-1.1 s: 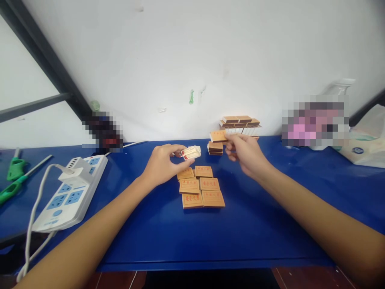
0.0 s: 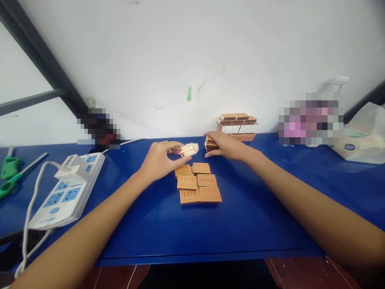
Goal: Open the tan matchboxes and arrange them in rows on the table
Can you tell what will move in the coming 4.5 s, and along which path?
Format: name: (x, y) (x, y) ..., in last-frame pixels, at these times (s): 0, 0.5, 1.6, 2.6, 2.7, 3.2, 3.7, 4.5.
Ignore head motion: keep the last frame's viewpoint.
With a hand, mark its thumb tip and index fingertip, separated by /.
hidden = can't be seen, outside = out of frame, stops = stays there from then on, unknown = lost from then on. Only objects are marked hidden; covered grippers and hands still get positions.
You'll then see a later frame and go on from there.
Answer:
tan matchbox sleeve: (211, 140) (225, 139) (230, 140) stops
tray of matches: (188, 149) (187, 151) hidden (194, 160) (195, 159) (196, 158) (206, 141) (204, 146)
stack of tan matchbox sleeves: (212, 147) (226, 146) (228, 147) stops
left hand: (190, 158)/(186, 148) (188, 158)/(186, 149) (190, 167)/(197, 147) (196, 171)/(192, 145) (196, 166)/(191, 144) (190, 155)/(190, 145) (172, 148)/(173, 142) (173, 149)/(170, 140)
right hand: (205, 156)/(204, 138) (219, 155)/(221, 142) (189, 161)/(186, 165) (198, 168)/(190, 157) (198, 166)/(190, 156) (198, 163)/(191, 153) (206, 143)/(205, 138) (202, 167)/(199, 162)

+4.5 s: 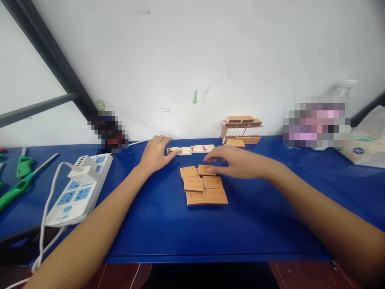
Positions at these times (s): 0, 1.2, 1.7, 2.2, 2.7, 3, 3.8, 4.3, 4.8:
tan matchbox: (206, 169) (194, 146) (196, 150) (201, 152) (234, 136) stops
tray of matches: hidden hidden (185, 153) (190, 154) (189, 147) (184, 149) (174, 156) (177, 156) hidden
left hand: (179, 151)/(175, 142) (194, 155)/(190, 144) (198, 157)/(194, 145) (199, 161)/(196, 148) (193, 154)/(190, 142) (187, 154)/(184, 146) (174, 161)/(173, 153) (183, 155)/(185, 154) (188, 156)/(188, 154)
right hand: (208, 169)/(205, 164) (218, 137)/(214, 136) (208, 144)/(208, 151) (206, 150)/(213, 158) (240, 135)/(246, 140) (242, 137)/(246, 135) (213, 167)/(215, 167) (209, 173)/(210, 170) (209, 171)/(207, 163)

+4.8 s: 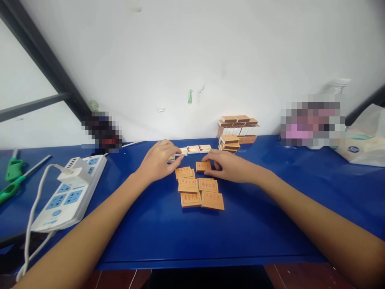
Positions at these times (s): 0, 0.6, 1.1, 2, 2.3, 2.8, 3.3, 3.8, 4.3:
tan matchbox: (203, 166) (190, 151) (194, 156) (234, 129) (233, 134) (235, 131) stops
tan matchbox: (183, 172) (183, 172) (183, 172) (183, 172) (183, 172) (183, 172) (184, 169) (185, 155) (189, 157)
left hand: (182, 157)/(183, 155) (192, 160)/(190, 148) (195, 165)/(192, 149) (185, 162)/(184, 152) (184, 152)/(182, 148) (187, 172)/(185, 167) (184, 174)/(187, 170) (185, 162)/(187, 152) (190, 163)/(190, 151)
right hand: (205, 171)/(203, 164) (204, 149)/(202, 140) (200, 150)/(207, 160) (241, 128)/(247, 135) (235, 132)/(244, 138) (235, 126)/(240, 131) (214, 146)/(220, 154) (204, 146)/(204, 150) (200, 148)/(201, 158)

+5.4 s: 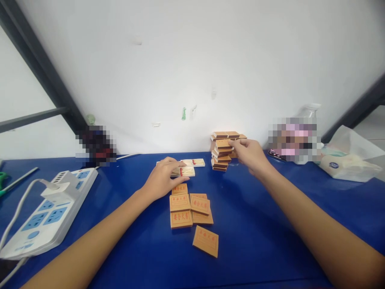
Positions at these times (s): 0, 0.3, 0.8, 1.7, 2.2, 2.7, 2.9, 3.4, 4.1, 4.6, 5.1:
tan matchbox: (200, 205) (200, 205) (200, 205) (201, 180) (184, 165) (184, 166) (187, 169) (199, 160) (218, 142) (219, 155) (222, 157)
tray of matches: hidden hidden hidden hidden hidden (172, 170) (175, 171) (161, 175) (163, 180) stops
tan matchbox: (180, 202) (180, 202) (180, 202) (180, 202) (180, 202) (180, 202) (180, 202) (180, 202) (180, 202) (180, 203) (178, 168)
left hand: (187, 177)/(186, 165) (190, 177)/(189, 167) (187, 173)/(185, 168) (190, 190)/(189, 179) (182, 174)/(181, 161) (187, 176)/(183, 163) (189, 179)/(184, 163) (163, 180)/(163, 169) (176, 185)/(175, 175) (179, 220)/(175, 199) (180, 177)/(177, 168)
right hand: (228, 141)/(234, 149) (229, 140)/(233, 144) (228, 141)/(230, 147) (203, 190)/(200, 182) (198, 162)/(199, 156) (194, 164)/(194, 172) (193, 166)/(198, 174) (204, 158)/(212, 165) (222, 143)/(229, 149) (226, 155)/(231, 156) (197, 167)/(193, 169)

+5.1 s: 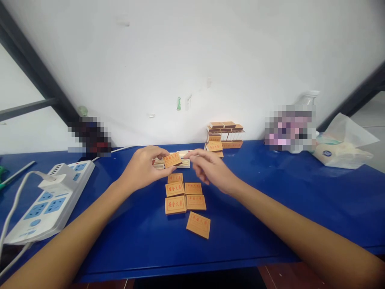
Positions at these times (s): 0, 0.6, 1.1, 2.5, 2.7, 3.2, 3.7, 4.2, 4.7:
tan matchbox: (172, 160) (176, 164) (182, 162) (184, 157) (193, 150) (215, 148) stops
tray of matches: hidden (166, 168) (171, 162) (170, 158) (170, 155) (160, 162) (169, 169) (170, 169) hidden
tan matchbox: (174, 189) (174, 189) (174, 189) (174, 189) (174, 189) (174, 189) (174, 189) (176, 193) (178, 177)
left hand: (174, 168)/(171, 160) (180, 172)/(179, 159) (179, 170)/(176, 157) (171, 164)/(170, 154) (170, 163)/(168, 154) (170, 169)/(170, 159) (168, 173)/(170, 165) (169, 171)/(170, 164) (181, 180)/(180, 169)
right hand: (190, 158)/(186, 160) (182, 165)/(187, 171) (187, 158)/(194, 165) (185, 159)/(194, 165) (196, 149)/(205, 157) (220, 143)/(224, 144) (179, 190)/(178, 182) (184, 181)/(184, 178) (184, 185)/(181, 176)

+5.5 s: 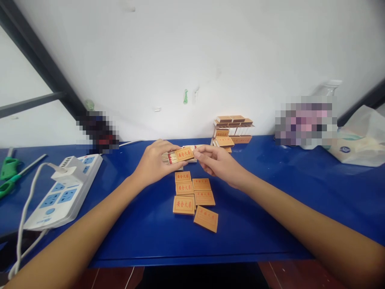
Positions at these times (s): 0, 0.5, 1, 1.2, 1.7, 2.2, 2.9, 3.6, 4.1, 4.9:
tan matchbox: (185, 154) (191, 147) (222, 128) (224, 134) stops
tray of matches: (173, 158) (177, 151) (188, 157) (191, 163) (190, 163) stops
tan matchbox: (184, 205) (184, 205) (184, 205) (184, 205) (184, 205) (184, 205) (184, 205) (184, 205) (184, 212) (196, 156)
tan matchbox: (184, 188) (184, 188) (184, 188) (184, 188) (184, 188) (184, 188) (186, 189) hidden hidden (181, 200)
left hand: (187, 163)/(184, 151) (185, 158)/(182, 146) (188, 162)/(189, 151) (191, 169)/(192, 160) (188, 166)/(189, 161) (183, 156)/(185, 155) (191, 177)/(184, 182) (191, 183)/(189, 181) (191, 181)/(184, 182) (186, 163)/(187, 147)
right hand: (192, 154)/(194, 159) (206, 138)/(213, 147) (224, 127)/(232, 134) (226, 131)/(231, 137) (230, 128)/(232, 128) (203, 186)/(202, 174) (212, 200)/(208, 184) (192, 240)/(196, 210) (181, 230)/(180, 205) (193, 164)/(190, 150)

